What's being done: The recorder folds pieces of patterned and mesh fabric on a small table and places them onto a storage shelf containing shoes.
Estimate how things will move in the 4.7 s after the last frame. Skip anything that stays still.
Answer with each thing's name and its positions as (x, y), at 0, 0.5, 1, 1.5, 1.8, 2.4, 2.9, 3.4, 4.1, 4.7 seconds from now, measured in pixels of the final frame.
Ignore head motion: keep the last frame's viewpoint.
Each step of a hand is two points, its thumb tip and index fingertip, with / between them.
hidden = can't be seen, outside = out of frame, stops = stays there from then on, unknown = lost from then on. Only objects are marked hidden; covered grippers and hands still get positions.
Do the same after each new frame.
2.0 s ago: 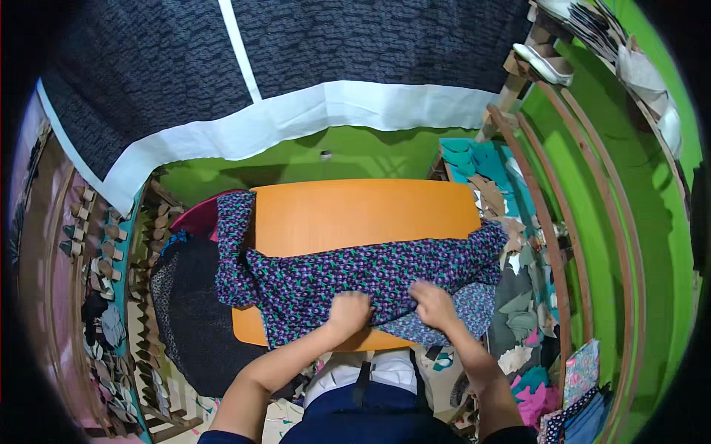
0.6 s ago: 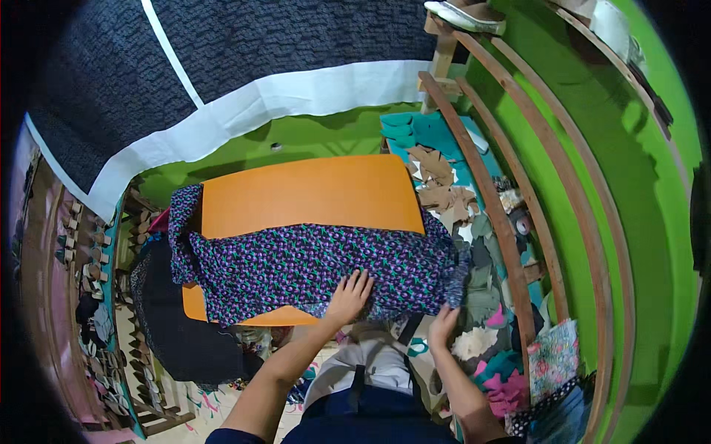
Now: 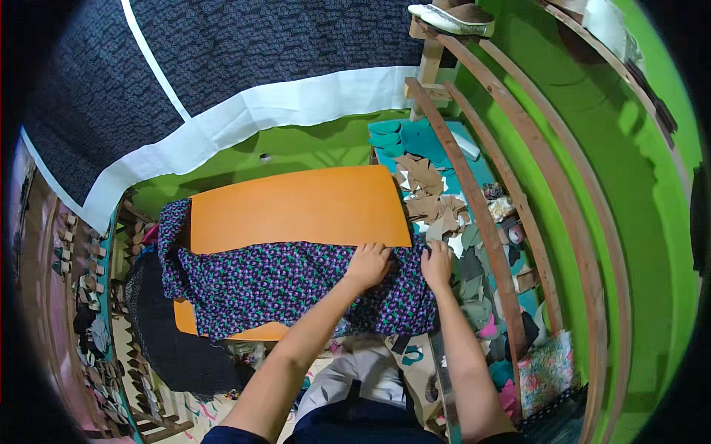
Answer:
purple floral patterned fabric: (306, 283) (313, 274) (302, 278) (285, 295) (237, 291) (207, 289) (195, 296) (200, 295) (207, 282) (237, 276)
left hand: (391, 266)/(387, 252) (395, 250)/(390, 247) (389, 260)/(388, 243) (276, 272)/(264, 256) (191, 256)/(185, 248) (157, 250)/(158, 249) (155, 315)/(147, 314) (168, 279)/(154, 256) (168, 258)/(167, 252) (189, 251)/(185, 250)
right hand: (426, 251)/(430, 240) (462, 250)/(462, 242) (410, 234)/(419, 244) (297, 265)/(299, 256) (208, 265)/(210, 260) (173, 252)/(172, 246) (162, 270)/(167, 263) (189, 259)/(203, 262) (222, 238)/(233, 241) (282, 223)/(293, 226)

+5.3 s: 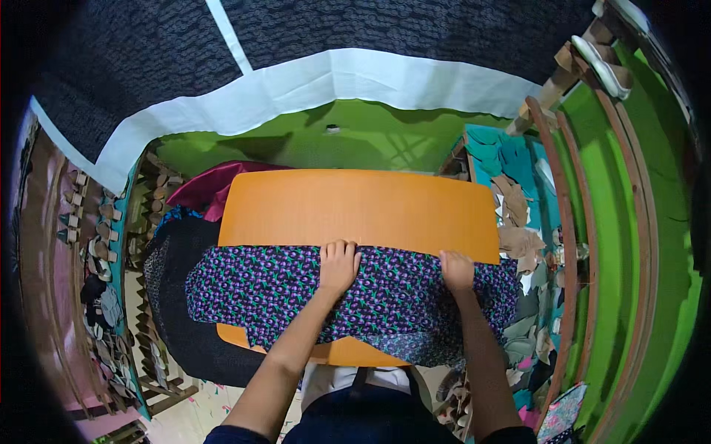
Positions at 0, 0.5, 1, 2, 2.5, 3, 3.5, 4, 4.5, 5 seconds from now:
purple floral patterned fabric: (361, 297) (366, 290) (363, 295) (368, 294) (403, 293) (423, 324) (389, 321) (374, 328) (329, 351) (303, 317)
left hand: (361, 257)/(353, 244) (390, 338)/(396, 306) (385, 312)/(388, 289) (422, 358)/(431, 324) (467, 362)/(486, 332) (494, 330)/(481, 313) (464, 342)/(463, 321) (452, 350)/(442, 329) (306, 345)/(301, 328) (268, 330)/(245, 341)
right hand: (443, 254)/(447, 253) (428, 275)/(433, 256) (409, 273)/(412, 253) (436, 304)/(446, 285) (512, 300)/(496, 298) (495, 323)/(495, 313) (514, 297)/(501, 292) (498, 296)/(482, 287) (317, 368)/(312, 330) (336, 274)/(334, 254)

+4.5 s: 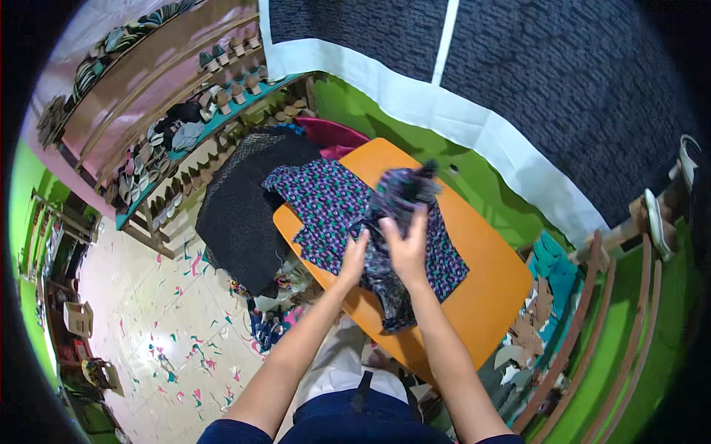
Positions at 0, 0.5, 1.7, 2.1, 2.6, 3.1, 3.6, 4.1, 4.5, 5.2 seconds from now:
purple floral patterned fabric: (383, 239) (367, 225) (369, 228) (363, 225) (354, 217) (353, 215) (336, 192) (352, 213) (363, 210) (368, 230)
left hand: (364, 230)/(365, 223) (333, 212)/(305, 206) (344, 213)/(329, 202) (328, 204)/(325, 203) (311, 171)/(302, 164) (332, 195)/(318, 176) (283, 159)/(281, 162) (321, 209)/(321, 193) (386, 240)/(385, 223) (406, 305)/(403, 287)
right hand: (386, 221)/(408, 197) (415, 217)/(422, 206) (382, 178)/(384, 178) (382, 178)/(384, 180) (382, 169)/(384, 171) (358, 148)/(360, 148) (347, 129)/(347, 130) (403, 229)/(406, 218) (375, 313)/(364, 302) (445, 286)/(424, 273)

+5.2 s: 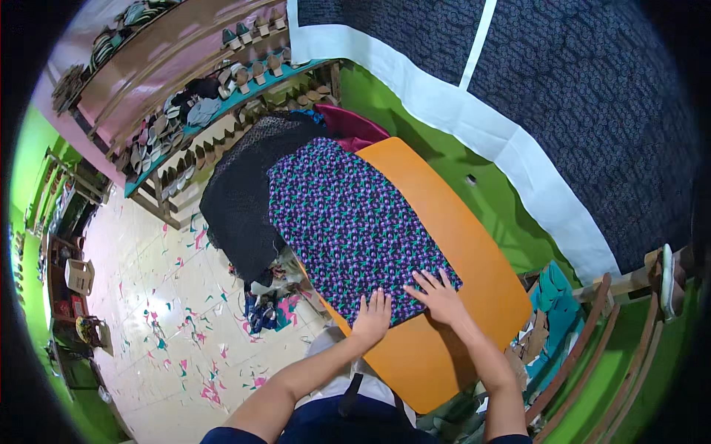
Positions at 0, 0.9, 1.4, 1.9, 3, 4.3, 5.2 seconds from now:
purple floral patterned fabric: (355, 231) (361, 255) (368, 238) (388, 207) (381, 246) (380, 259) (380, 261)
left hand: (384, 314)/(384, 295) (323, 259)/(310, 243) (343, 194)/(327, 188) (393, 228)/(388, 203) (333, 324)/(347, 308) (352, 268)/(361, 248) (317, 315)/(335, 304)
right hand: (428, 301)/(407, 285) (402, 230)/(403, 223) (391, 210)/(393, 204) (407, 224)/(422, 209) (394, 340)/(388, 326) (397, 284)/(406, 265) (385, 355)/(379, 332)

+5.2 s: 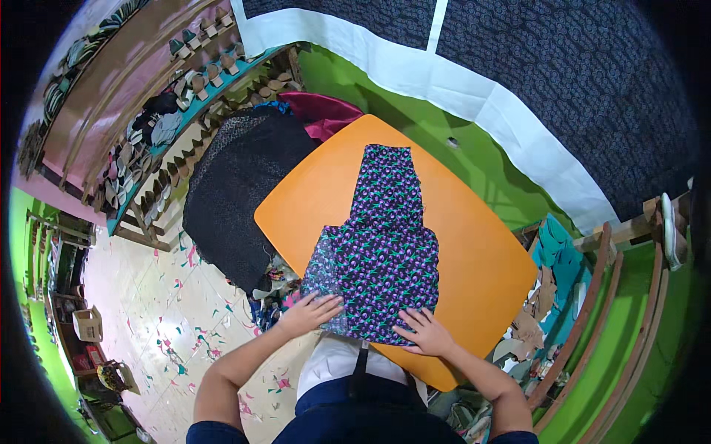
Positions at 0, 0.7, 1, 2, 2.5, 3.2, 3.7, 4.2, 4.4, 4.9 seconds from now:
purple floral patterned fabric: (381, 255) (374, 306) (376, 256) (369, 226) (388, 242) (389, 248) (375, 244) (371, 249) stops
left hand: (328, 323)/(344, 309) (328, 328)/(327, 321) (333, 231)/(338, 218) (379, 257)/(382, 236) (376, 262)/(375, 241) (349, 248)/(351, 247) (339, 241)/(327, 228) (331, 236)/(319, 229) (330, 229)/(321, 221) (332, 253)/(322, 240)
right hand: (404, 348)/(394, 328) (431, 331)/(421, 323) (430, 224)/(422, 222) (402, 232)/(411, 210) (426, 244)/(433, 229) (349, 274)/(353, 265) (403, 250)/(429, 230) (407, 248)/(408, 243) (409, 226)/(417, 220) (406, 256)/(419, 248)

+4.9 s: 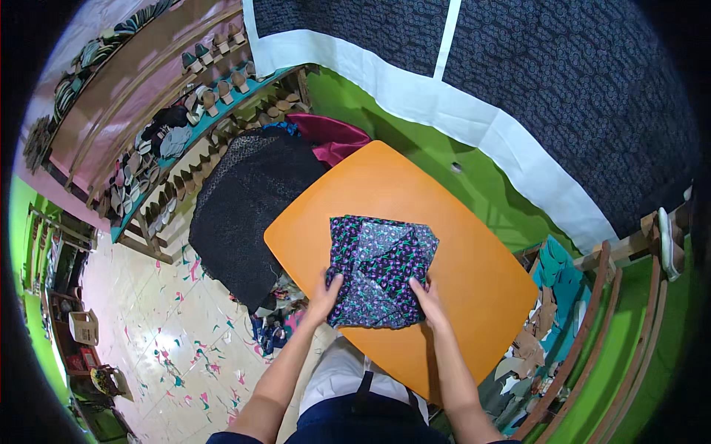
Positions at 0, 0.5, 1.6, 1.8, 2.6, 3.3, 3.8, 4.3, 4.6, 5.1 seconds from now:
purple floral patterned fabric: (379, 271) (390, 280) outside outside outside outside outside outside hidden hidden
left hand: (340, 273)/(329, 261) (370, 289)/(360, 273) outside outside outside outside outside (377, 299)/(389, 279) (309, 271)/(310, 251) (249, 267)/(245, 253)
right hand: (410, 277)/(423, 269) (410, 303)/(413, 289) outside outside outside outside outside (380, 311)/(399, 303) (314, 272)/(327, 257) (246, 270)/(247, 256)

